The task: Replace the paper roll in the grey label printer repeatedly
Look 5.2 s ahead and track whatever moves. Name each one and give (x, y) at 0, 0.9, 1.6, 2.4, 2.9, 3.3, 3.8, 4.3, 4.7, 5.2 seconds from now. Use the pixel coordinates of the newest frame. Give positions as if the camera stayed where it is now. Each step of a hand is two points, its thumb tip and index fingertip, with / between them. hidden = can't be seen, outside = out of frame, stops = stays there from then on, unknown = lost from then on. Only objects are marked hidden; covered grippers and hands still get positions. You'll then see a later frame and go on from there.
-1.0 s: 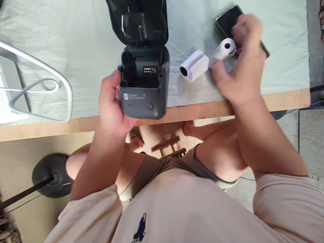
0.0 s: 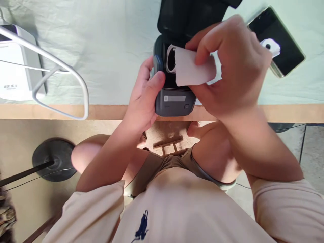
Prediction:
grey label printer: (175, 76) (177, 77) (172, 76) (181, 80) (177, 77) (178, 74) (179, 75) (179, 77) (179, 80) (176, 78)
white paper roll with small core: (270, 49) (270, 49) (270, 49) (270, 49) (270, 49) (270, 49) (254, 52) (219, 47) (192, 62) (183, 75)
white paper roll with wide black core: (191, 65) (176, 101) (169, 104) (183, 83) (258, 32) (224, 60) (214, 67) stops
left hand: (161, 68)/(167, 57) (173, 96)/(164, 62) (138, 56)/(179, 55) (170, 80)/(173, 75) (158, 67)/(172, 72) (160, 62)/(177, 67) (162, 61)/(180, 66) (164, 67)/(178, 64) (171, 71)/(179, 67) (161, 66)/(173, 72)
right hand: (196, 67)/(193, 65) (258, 11)/outside unknown

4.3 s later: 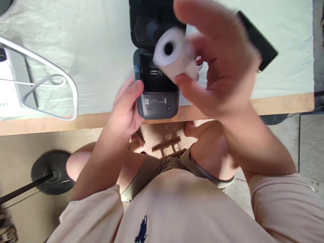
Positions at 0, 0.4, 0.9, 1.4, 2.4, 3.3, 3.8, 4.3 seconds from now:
white paper roll with small core: (176, 57) (165, 69) (157, 81) (157, 89) (151, 110) (151, 110) (169, 90) (244, 49)
left hand: (141, 75)/(155, 71) (146, 79)/(156, 74) (138, 75)/(151, 79) (157, 100)/(152, 83) (118, 64)/(150, 67) (141, 74)/(159, 76) (149, 82)/(159, 80) (138, 70)/(158, 68)
right hand: (178, 82)/(161, 32) (176, 79)/(170, 72) (163, 79)/(164, 86) (198, 47)/outside (170, 83)/(164, 59) (194, 51)/(189, 56) (183, 93)/(167, 67) (226, 59)/(232, 39)

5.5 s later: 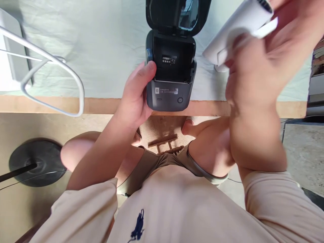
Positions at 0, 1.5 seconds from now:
left hand: (152, 54)/(173, 57) (173, 86)/(169, 66)

